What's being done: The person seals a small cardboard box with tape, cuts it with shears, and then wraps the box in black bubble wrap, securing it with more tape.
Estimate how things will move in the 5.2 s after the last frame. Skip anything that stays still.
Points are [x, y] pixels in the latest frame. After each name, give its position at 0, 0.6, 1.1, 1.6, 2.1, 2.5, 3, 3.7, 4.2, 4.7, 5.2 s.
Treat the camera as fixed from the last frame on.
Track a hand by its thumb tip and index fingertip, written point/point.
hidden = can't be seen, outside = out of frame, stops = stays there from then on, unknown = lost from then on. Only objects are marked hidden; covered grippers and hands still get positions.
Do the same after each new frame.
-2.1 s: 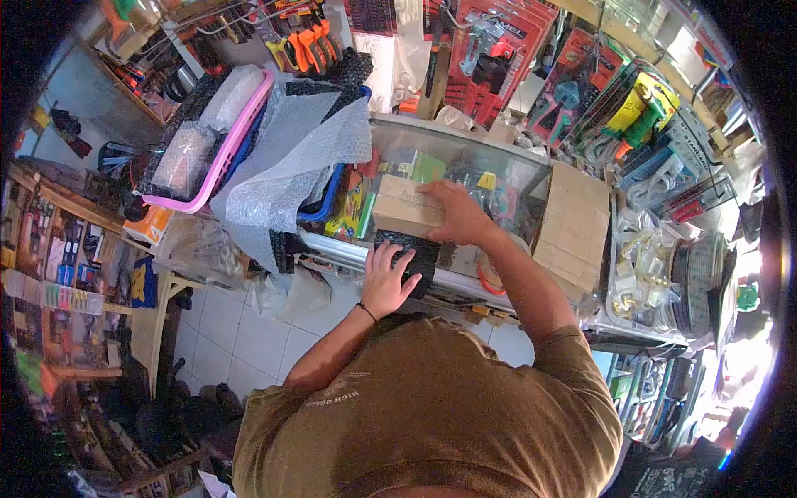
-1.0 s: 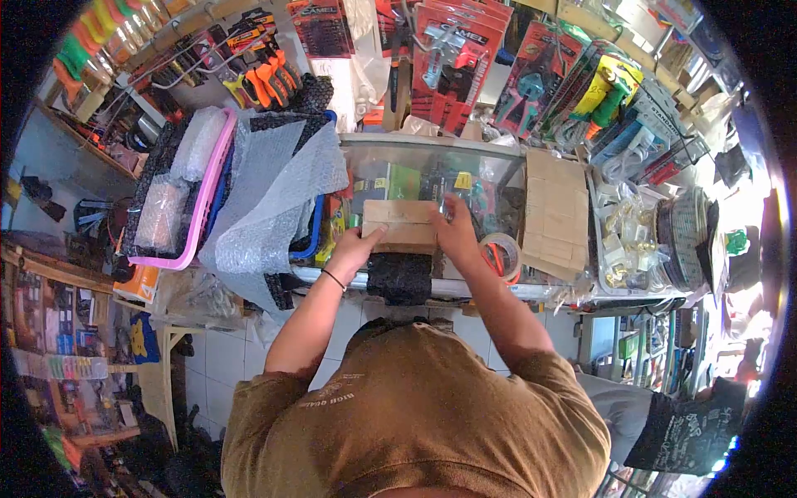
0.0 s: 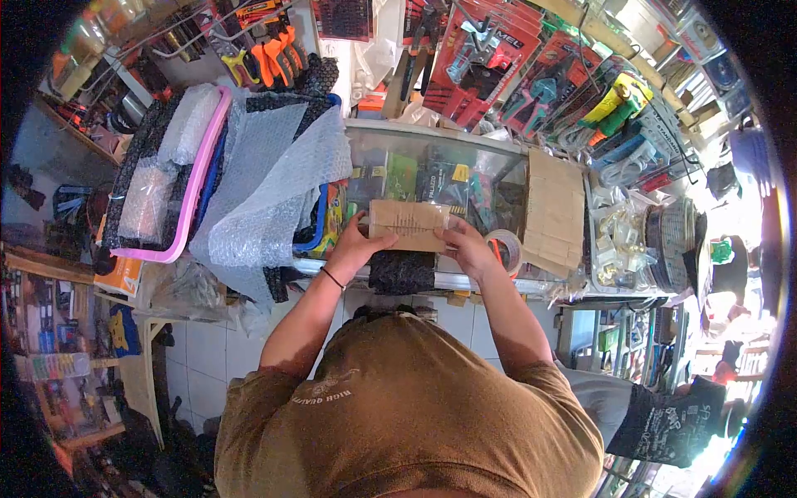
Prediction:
small cardboard box: [408, 225] [407, 246] [406, 256] [405, 257] [406, 256] [404, 257] [406, 255] [405, 253] [399, 248] [406, 249] [413, 241]
black bubble wrap strip: [402, 271] [402, 271] [402, 271] [397, 222] [391, 221] [388, 223] [390, 219] [391, 218] [388, 217] [405, 290] [407, 286]
left hand: [394, 237]/[373, 217] [388, 279]/[376, 225] [384, 285]/[374, 231] [384, 285]/[375, 232] [384, 284]/[375, 232] [384, 283]/[375, 232] [385, 282]/[375, 232] [385, 280]/[374, 226] [390, 280]/[369, 224] [386, 270]/[397, 209] [388, 265]/[394, 214]
right hand: [438, 231]/[440, 216] [433, 280]/[438, 226] [434, 287]/[440, 238] [416, 221]/[417, 204] [412, 220]/[418, 210] [408, 233]/[409, 219] [411, 228]/[414, 217] [414, 229]/[411, 217] [423, 273]/[411, 219] [420, 275]/[411, 221] [433, 275]/[428, 216]

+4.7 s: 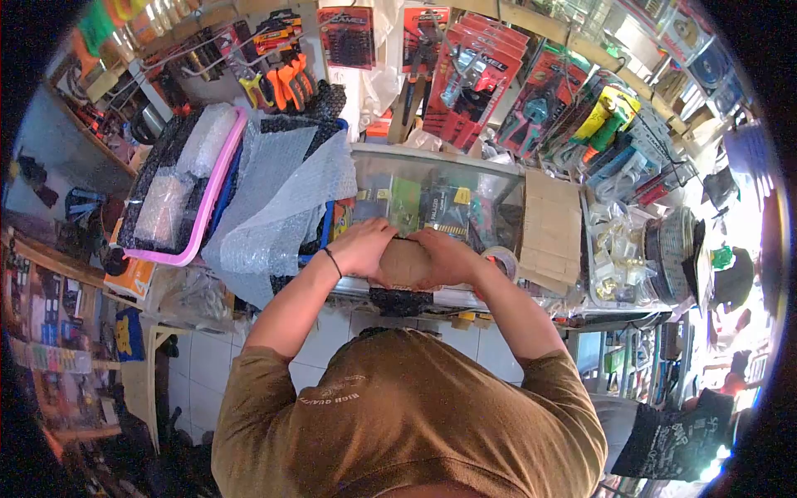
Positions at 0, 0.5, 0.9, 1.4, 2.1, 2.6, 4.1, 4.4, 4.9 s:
small cardboard box: [405, 263] [412, 256] [412, 222] [411, 208] [405, 215] [411, 230] [411, 231] [419, 228] [415, 217]
black bubble wrap strip: [402, 300] [403, 296] [407, 274] [409, 266] [407, 259] [411, 260] [414, 266] [408, 259] [411, 248]
left hand: [385, 283]/[397, 225] [388, 277]/[394, 230] [390, 243]/[395, 196] [394, 227]/[394, 184] [394, 304]/[393, 278] [395, 240]/[399, 215] [407, 234]/[416, 190] [406, 232]/[416, 187] [405, 243]/[420, 198]
right hand: [418, 287]/[410, 237] [430, 288]/[425, 232] [432, 248]/[429, 196] [431, 222]/[430, 183] [434, 233]/[427, 194] [437, 246]/[432, 220] [438, 240]/[435, 230] [410, 281]/[416, 269] [407, 282]/[413, 271]

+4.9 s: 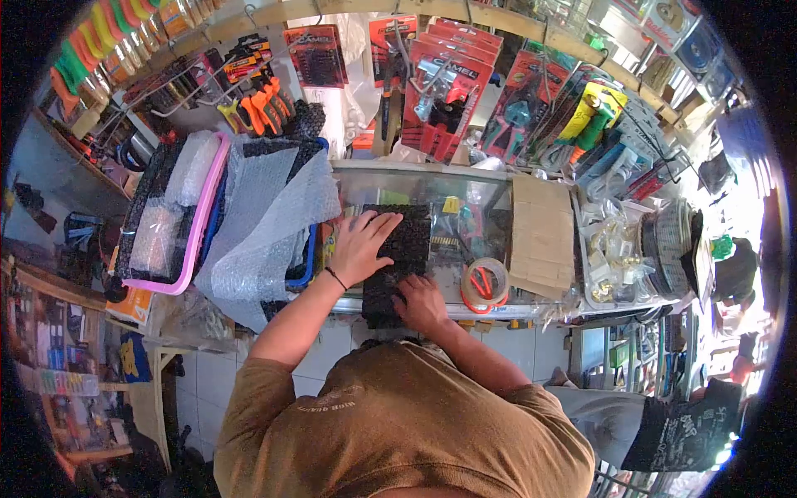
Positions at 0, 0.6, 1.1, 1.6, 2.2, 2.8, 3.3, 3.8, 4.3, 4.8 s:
left hand: [389, 262]/[401, 216] [388, 272]/[402, 247] [389, 256]/[354, 217] [372, 261]/[357, 233] [365, 257]/[355, 238] [367, 253]/[357, 202] [368, 253]/[355, 210] [367, 255]/[360, 215] [384, 281]/[353, 247] [372, 281]/[355, 257]
right hand: [395, 299]/[401, 288] [414, 271]/[430, 275] [416, 260]/[429, 252] [416, 258]/[427, 255] [419, 256]/[428, 254] [418, 256]/[428, 253] [432, 253]/[437, 248] [408, 261]/[429, 241] [411, 264]/[426, 243] [408, 278]/[428, 252]

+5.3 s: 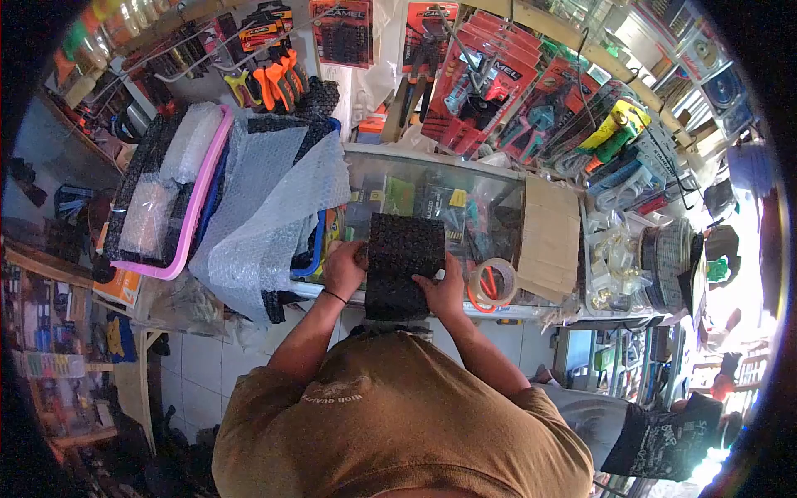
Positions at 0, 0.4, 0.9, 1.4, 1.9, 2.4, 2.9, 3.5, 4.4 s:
small cardboard box: [406, 244] [407, 234] [407, 217] [407, 219] [407, 223] [405, 249] [405, 243] [404, 235] [408, 270]
black bubble wrap strip: [402, 259] [404, 256] [403, 250] [404, 250] [404, 253] [406, 268] [404, 262] [404, 256] [406, 275]
left hand: [361, 255]/[362, 243] [382, 278]/[368, 237] [381, 250]/[367, 220] [381, 252]/[364, 231] [376, 262]/[364, 240] [373, 288]/[365, 256] [379, 279]/[366, 255] [371, 266]/[357, 249] [377, 299]/[365, 289]
right hand: [417, 277]/[439, 249] [421, 265]/[438, 244] [421, 248]/[437, 237] [432, 246]/[445, 240] [425, 223]/[442, 226] [424, 275]/[441, 264] [423, 273]/[438, 265] [440, 256]/[443, 251] [425, 296]/[442, 280]

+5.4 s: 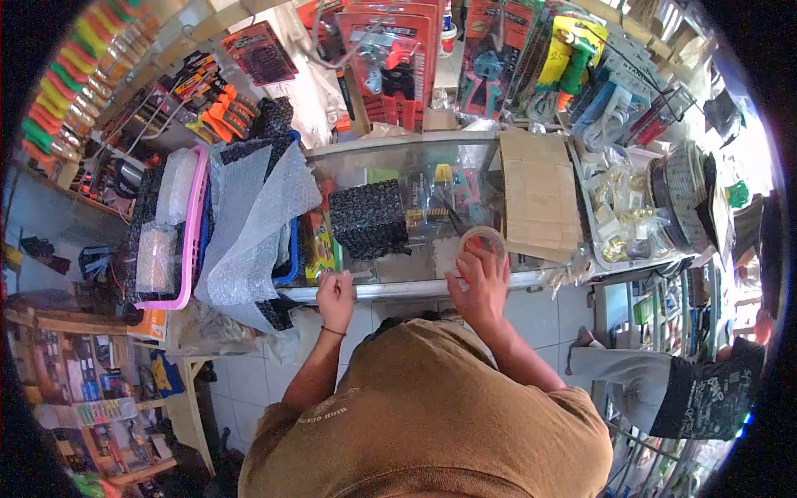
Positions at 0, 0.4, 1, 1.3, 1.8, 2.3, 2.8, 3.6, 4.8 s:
roll of clear packing tape: [483, 248] [454, 258] [416, 305] [420, 312] [428, 315] [424, 319] [435, 323] [443, 324] [413, 340]
left hand: [347, 273]/[345, 286] [383, 302]/[378, 292] [398, 290]/[397, 284] [403, 287]/[398, 287] [409, 287]/[403, 288] [412, 284]/[406, 285] [427, 288]/[417, 286] [438, 286]/[431, 283] [400, 302]/[401, 301]
right hand: [451, 276]/[463, 255] [446, 281]/[455, 263] [418, 326]/[422, 314] [419, 328]/[425, 317] [422, 323]/[432, 317] [420, 322]/[422, 314] [424, 319]/[419, 324] [433, 319]/[430, 325] [402, 343]/[404, 342]

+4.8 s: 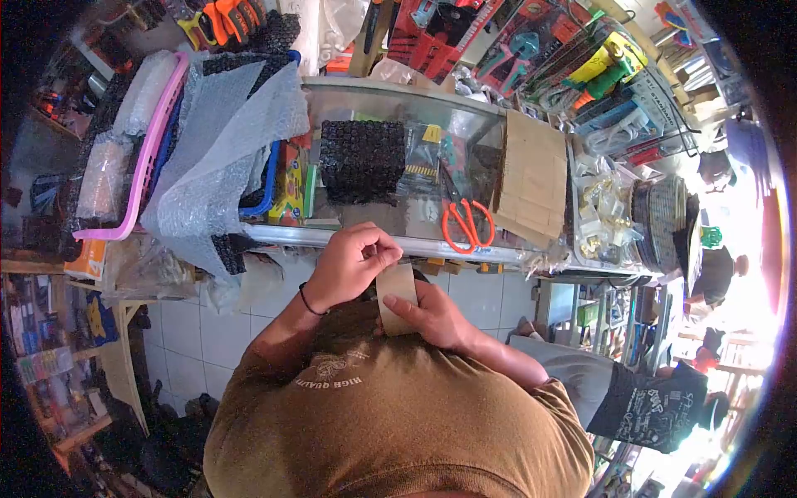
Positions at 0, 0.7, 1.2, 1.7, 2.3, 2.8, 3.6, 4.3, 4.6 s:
roll of clear packing tape: [397, 300] [396, 307] [379, 312] [383, 312] [391, 318] [394, 317] [396, 317] [390, 317] [387, 317]
orange-handled shears: [462, 212] [453, 205] [454, 220] [470, 270] [481, 282] [469, 275] [469, 275] [462, 275] [459, 274]
left hand: [394, 254]/[395, 253] [400, 263]/[397, 260] [383, 267]/[380, 264] [389, 263]/[383, 261] [394, 268]/[391, 263] [401, 270]/[397, 265] [401, 271]/[395, 266] [397, 271]/[393, 266] [392, 272]/[388, 267]
right hand: [388, 302]/[385, 302] [456, 225]/[469, 211] [455, 229]/[460, 225] [471, 304]/[459, 270] [485, 324]/[484, 282] [484, 315]/[468, 274] [483, 313]/[472, 274] [474, 313]/[466, 275] [467, 310]/[461, 276]

